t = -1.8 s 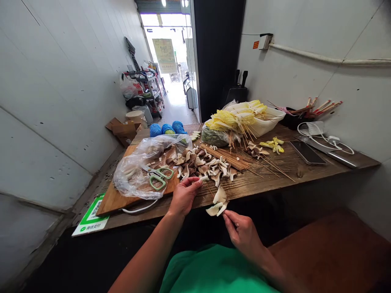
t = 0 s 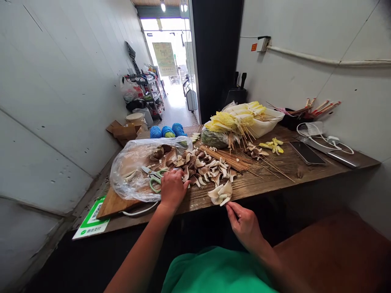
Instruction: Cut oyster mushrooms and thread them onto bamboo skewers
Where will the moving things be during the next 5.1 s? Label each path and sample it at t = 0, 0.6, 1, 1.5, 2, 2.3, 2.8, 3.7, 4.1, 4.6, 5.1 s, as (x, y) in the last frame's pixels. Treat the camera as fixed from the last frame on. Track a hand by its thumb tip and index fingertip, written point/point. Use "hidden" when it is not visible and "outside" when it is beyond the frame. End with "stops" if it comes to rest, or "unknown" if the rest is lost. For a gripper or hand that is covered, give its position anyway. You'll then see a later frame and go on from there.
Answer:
bamboo skewer with oyster mushrooms: (221, 195) (214, 202) (214, 202) (215, 204) (214, 204) (214, 204) (215, 200) (223, 195) (222, 196) (218, 198) (217, 199)
small oyster mushroom piece: hidden (200, 180) (200, 180) (200, 181) (200, 181) (201, 181) (210, 192) hidden hidden hidden hidden
brown and white oyster mushroom piece: hidden hidden hidden hidden hidden hidden hidden hidden (207, 169) (202, 176) (202, 177)
left hand: (188, 180)/(186, 177) (202, 182)/(199, 182) (200, 181)/(197, 181) (200, 183)/(197, 182) (200, 183)/(198, 182) (201, 185)/(199, 184) (207, 195)/(208, 193) (204, 174)/(210, 170) (208, 174)/(209, 170) (202, 178)/(202, 177) (201, 178)/(200, 178)
right hand: (228, 208)/(221, 208) (223, 215)/(218, 221) (223, 215)/(219, 222) (223, 217)/(220, 224) (223, 217)/(220, 225) (223, 216)/(221, 226) (223, 213)/(218, 218) (231, 210)/(223, 211) (230, 211)/(223, 210) (226, 213)/(220, 217) (225, 213)/(218, 216)

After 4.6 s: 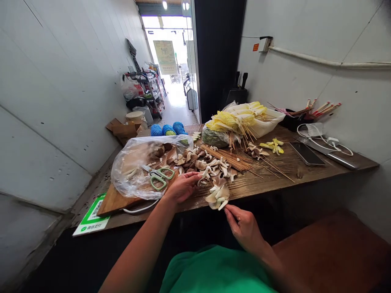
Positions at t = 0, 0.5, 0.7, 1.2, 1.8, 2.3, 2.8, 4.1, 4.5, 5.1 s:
bamboo skewer with oyster mushrooms: (219, 197) (217, 198) (217, 198) (217, 198) (217, 187) (226, 174) (258, 161) (260, 146) (256, 149) (256, 149)
left hand: (203, 177)/(203, 176) (203, 177)/(201, 176) (203, 178)/(200, 177) (203, 179)/(201, 179) (202, 176)/(201, 174) (201, 178)/(200, 175) (195, 181)/(195, 176) (198, 185)/(199, 180) (199, 187)/(202, 182) (202, 168)/(201, 162)
right hand: (227, 211)/(220, 216) (226, 212)/(219, 215) (226, 212)/(221, 220) (225, 213)/(221, 221) (224, 204)/(219, 206) (235, 189)/(228, 196) (264, 177)/(258, 182) (260, 155)/(261, 157) (247, 162)/(248, 165) (256, 172)/(253, 168)

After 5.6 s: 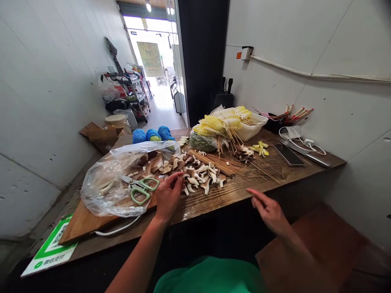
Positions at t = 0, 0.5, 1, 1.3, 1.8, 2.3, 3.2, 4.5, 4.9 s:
bamboo skewer: (236, 183) (207, 208) (207, 206) (207, 207) (208, 208) (207, 208) (209, 202) (203, 204) (202, 203)
white oyster mushroom stem piece: (185, 175) (181, 182) (182, 183) (182, 183) (185, 185) (196, 192) (211, 205) (208, 210) (207, 211)
left hand: (184, 179)/(182, 173) (183, 186)/(179, 181) (182, 185)/(179, 182) (183, 186)/(179, 183) (184, 187)/(182, 186) (197, 197)/(195, 195) (194, 189)/(188, 188) (189, 185)/(188, 188) (186, 184)/(185, 187)
right hand: (252, 199)/(244, 190) (226, 229)/(217, 215) (227, 228)/(218, 214) (227, 229)/(217, 215) (228, 231)/(217, 217) (222, 228)/(213, 218) (216, 217)/(210, 210) (216, 223)/(207, 216) (215, 223)/(206, 216)

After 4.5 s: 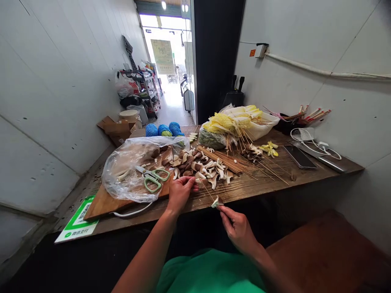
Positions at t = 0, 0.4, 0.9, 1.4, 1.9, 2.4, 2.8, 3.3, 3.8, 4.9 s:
bamboo skewer: (210, 196) (209, 196) (207, 198) (213, 198) (211, 199) (211, 197) (211, 197) (211, 197) (214, 195) (220, 191)
white oyster mushroom stem piece: (215, 203) (214, 203) (213, 206) (221, 206) (218, 208) (218, 206) (218, 206) (218, 207) (218, 202) (224, 196)
slender oyster mushroom piece: (197, 180) (195, 179) (194, 178) (195, 180) (193, 176) (196, 175) (199, 176) (197, 176) (206, 184) (214, 186)
left hand: (197, 178)/(196, 180) (195, 176)/(194, 179) (197, 184)/(193, 181) (197, 182)/(193, 181) (195, 179)/(193, 179) (192, 177)/(192, 177) (194, 178)/(193, 178) (195, 179)/(194, 178) (208, 186)/(206, 187) (203, 177)/(201, 176)
right hand: (222, 215)/(214, 208) (221, 215)/(213, 207) (220, 218)/(211, 209) (231, 218)/(221, 209) (227, 221)/(217, 211) (226, 219)/(217, 209) (226, 220)/(217, 209) (226, 220)/(217, 210) (225, 215)/(217, 206) (230, 209)/(223, 199)

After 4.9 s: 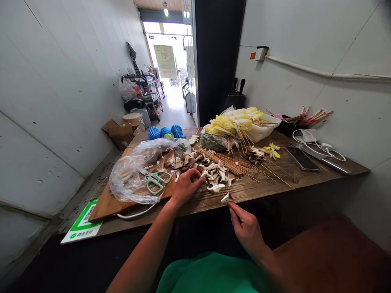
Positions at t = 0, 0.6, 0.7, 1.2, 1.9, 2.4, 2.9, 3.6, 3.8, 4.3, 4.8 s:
bamboo skewer: (222, 193) (215, 198) (215, 198) (217, 197) (215, 199) (216, 199) (218, 198) (218, 193) stops
white oyster mushroom stem piece: (225, 198) (220, 202) (219, 203) (222, 202) (219, 204) (221, 205) (221, 203) (221, 198) (216, 195) hidden hidden
slender oyster mushroom piece: (216, 188) (211, 193) (210, 194) (212, 193) (210, 195) (211, 195) (213, 194) (215, 191) (211, 190) hidden hidden
broad oyster mushroom piece: (202, 173) (196, 176) (194, 174) (199, 174) (202, 173) (204, 175) (215, 187) (216, 185) stops
left hand: (205, 179)/(203, 178) (200, 177)/(194, 175) (200, 176)/(195, 175) (201, 174)/(198, 175) (196, 176)/(196, 177) (201, 177)/(199, 180) (211, 187)/(209, 189) (222, 201)/(219, 199) (224, 201)/(222, 205) (222, 195)/(218, 200) (222, 191)/(219, 194)
right hand: (232, 212)/(225, 202) (228, 216)/(219, 206) (228, 216)/(219, 206) (229, 216)/(221, 206) (228, 218)/(219, 208) (229, 218)/(221, 209) (229, 217)/(221, 207) (226, 205)/(218, 204) (222, 208)/(215, 207) (222, 212)/(214, 200) (222, 215)/(216, 198)

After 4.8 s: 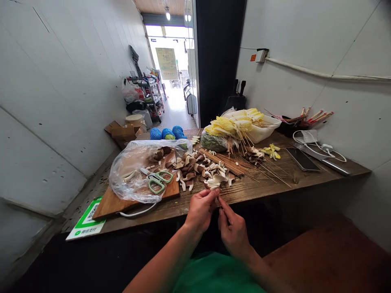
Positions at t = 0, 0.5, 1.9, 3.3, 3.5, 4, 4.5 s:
tan oyster mushroom piece: hidden hidden hidden (182, 174) (192, 174) (205, 177) (203, 177)
left hand: (221, 190)/(218, 193) (218, 194)/(218, 193) (219, 192)/(219, 191) (182, 177)/(181, 177) (193, 177)/(190, 176) (204, 180)/(202, 178) (202, 180)/(200, 178)
right hand: (221, 213)/(215, 197) (224, 199)/(220, 199) (224, 202)/(218, 199) (227, 203)/(222, 199) (224, 204)/(219, 199) stops

